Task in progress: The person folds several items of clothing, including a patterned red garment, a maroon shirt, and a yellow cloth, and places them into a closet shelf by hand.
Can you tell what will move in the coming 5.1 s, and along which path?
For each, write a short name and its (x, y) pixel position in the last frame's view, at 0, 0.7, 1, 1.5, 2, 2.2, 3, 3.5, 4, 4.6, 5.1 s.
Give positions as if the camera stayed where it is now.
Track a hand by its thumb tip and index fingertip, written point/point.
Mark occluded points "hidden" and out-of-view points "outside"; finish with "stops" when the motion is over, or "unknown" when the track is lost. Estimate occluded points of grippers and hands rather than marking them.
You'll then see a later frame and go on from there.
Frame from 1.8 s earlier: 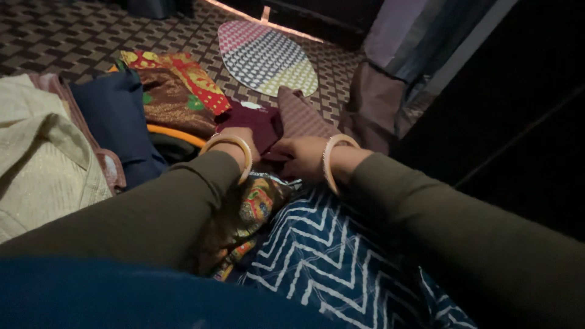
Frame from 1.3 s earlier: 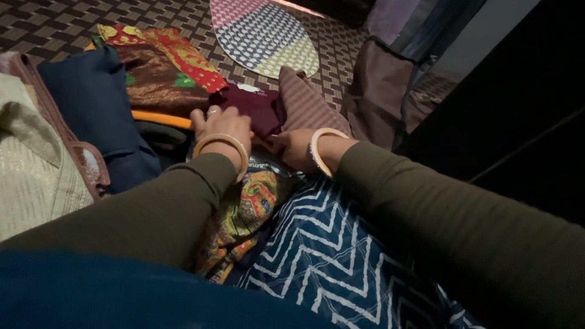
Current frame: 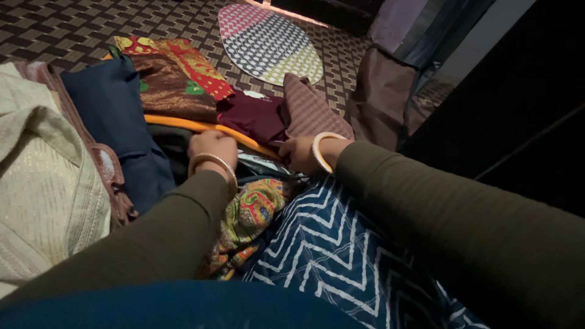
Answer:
red, gold and brown patterned garment: (172, 79) (172, 79) (172, 79) (172, 79) (172, 79) (172, 79) (172, 79) (172, 79) (177, 63) (291, 109) (504, 139)
maroon shirt: (251, 115) (251, 115) (262, 111) (249, 110) (262, 120) (265, 118) (282, 99) (330, 73) (313, 150) stops
left hand: (227, 140)/(228, 141) (222, 135)/(201, 133) (262, 137)/(268, 117) (269, 156)/(267, 123) (246, 141)/(256, 101) (256, 154)/(259, 106) (252, 86)/(245, 70) (286, 70)/(282, 49) (213, 115)/(210, 81) (279, 102)/(278, 88) (400, 116)/(407, 103)
right hand: (293, 168)/(281, 157) (291, 168)/(281, 158) (292, 169)/(282, 164) (294, 163)/(292, 163) (299, 163)/(291, 162) (299, 165)/(287, 159) (297, 161)/(290, 156) (301, 144)/(296, 117) (282, 151)/(276, 149) (295, 103)/(275, 122) (556, 105)/(434, 96)

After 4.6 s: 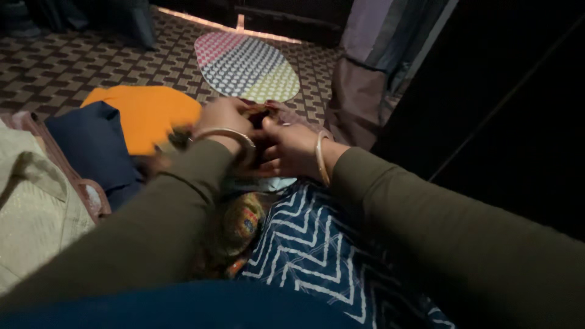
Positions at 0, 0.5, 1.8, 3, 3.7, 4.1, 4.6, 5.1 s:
red, gold and brown patterned garment: (256, 128) (424, 134) (500, 316) outside (441, 303) (392, 271) (375, 262) hidden
left hand: (250, 120)/(247, 107) (360, 121)/(365, 108) (317, 197)/(289, 140) (379, 255)/(408, 252) (332, 263)/(353, 247) (294, 252)/(267, 183) (280, 179)/(254, 110) outside/(486, 282)
right hand: (264, 120)/(248, 140) (485, 97)/(381, 101) (522, 309)/(504, 283) (428, 208)/(440, 182) (396, 202)/(392, 197) (397, 202)/(431, 174) (335, 214)/(341, 163) (475, 242)/(405, 226)

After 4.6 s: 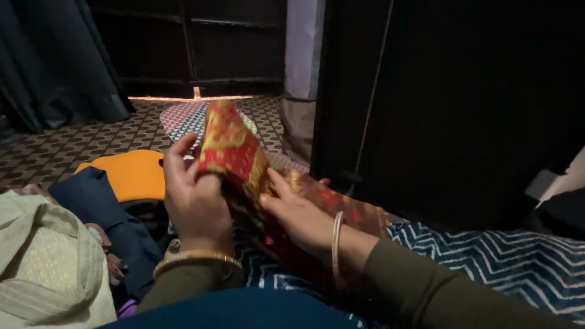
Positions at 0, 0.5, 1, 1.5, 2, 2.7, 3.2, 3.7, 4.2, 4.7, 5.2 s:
red, gold and brown patterned garment: (247, 178) (307, 177) (313, 231) (295, 220) (310, 202) (271, 212) (267, 204) (270, 212) (285, 201) (292, 195) (288, 201)
left hand: (214, 169)/(196, 137) (320, 206)/(317, 187) (276, 191)/(249, 174) (258, 189)/(244, 166) (291, 218)/(262, 180) (267, 208)/(251, 209) (212, 176)/(227, 192) (232, 207)/(240, 208) (250, 189)/(249, 139) (288, 217)/(295, 177) (303, 219)/(293, 177)
right hand: (265, 197)/(271, 170) (334, 184)/(299, 187) (341, 231)/(327, 233) (316, 223)/(352, 172) (279, 196)/(292, 171) (283, 202)/(300, 178) (268, 235)/(264, 187) (316, 204)/(325, 198) (315, 180)/(312, 178) (328, 181)/(324, 172) (295, 233)/(294, 192)

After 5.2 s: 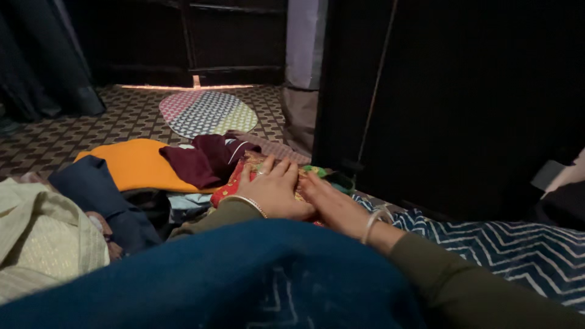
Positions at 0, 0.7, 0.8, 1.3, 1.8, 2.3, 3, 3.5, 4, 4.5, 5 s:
red, gold and brown patterned garment: (292, 187) (301, 197) (302, 199) (340, 209) (329, 203) (383, 209) (566, 232) stops
left hand: (306, 206)/(294, 163) (320, 201)/(295, 160) (320, 199)/(294, 160) (339, 175)/(334, 155) (386, 193)/(376, 176) (347, 170)/(329, 155) (389, 171)/(392, 150) (386, 162)/(385, 136) (398, 157)/(398, 134) (433, 217)/(436, 216) (428, 269)/(430, 276)
right hand: (298, 220)/(296, 178) (324, 195)/(337, 191) (331, 196)/(343, 201) (358, 194)/(345, 196) (382, 208)/(365, 217) (392, 209)/(396, 204) (441, 230)/(385, 232) (469, 225)/(425, 233) (542, 307)/(515, 322) (549, 319)/outside (514, 262)/(498, 277)

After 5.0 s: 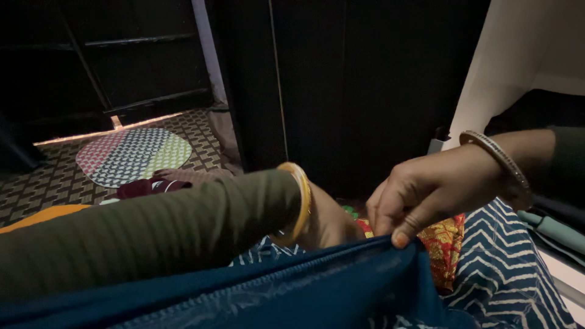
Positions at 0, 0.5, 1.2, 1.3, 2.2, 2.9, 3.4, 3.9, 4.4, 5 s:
red, gold and brown patterned garment: (430, 242) (430, 242) (430, 242) (430, 242) (430, 242) (430, 242) (430, 242) (430, 242) (376, 244) (369, 248)
left hand: (339, 268)/(347, 273) (353, 298)/(352, 301) (355, 280)/(357, 279) (354, 286)/(353, 280) (347, 289)/(347, 302) (370, 309)/(371, 299) (368, 291)/(368, 278) (394, 291)/(383, 295) (397, 292)/(387, 275) (383, 187)/(365, 164)
right hand: (400, 242)/(394, 258) (417, 297)/(412, 308) (399, 322)/(404, 310) outside/(409, 314) outside/(405, 323) (412, 308)/(418, 321) (388, 276)/(386, 276) (392, 295)/(401, 283) (388, 212)/(390, 200) (382, 220)/(390, 194)

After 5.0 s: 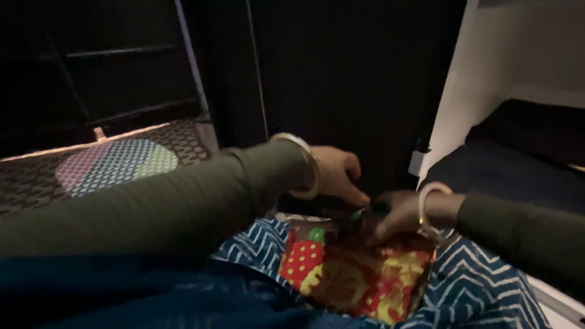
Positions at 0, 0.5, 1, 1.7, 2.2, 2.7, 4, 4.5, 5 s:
red, gold and brown patterned garment: (356, 267) (470, 235) (501, 236) (560, 217) (564, 155) (509, 160) (499, 161) (474, 177) hidden
left hand: (367, 206)/(351, 183) (409, 213)/(374, 185) (436, 198)/(431, 206) (511, 171)/(516, 185) (508, 155)/(467, 134) (489, 172)/(458, 156) (473, 205)/(473, 168) (380, 229)/(404, 184) (149, 232)/(145, 213)
right hand: (370, 237)/(378, 210) (509, 197)/(501, 186) outside/(558, 219) outside outside/(579, 175) (527, 172)/(526, 169) (534, 193)/(555, 184) (394, 212)/(394, 214) (151, 239)/(156, 233)

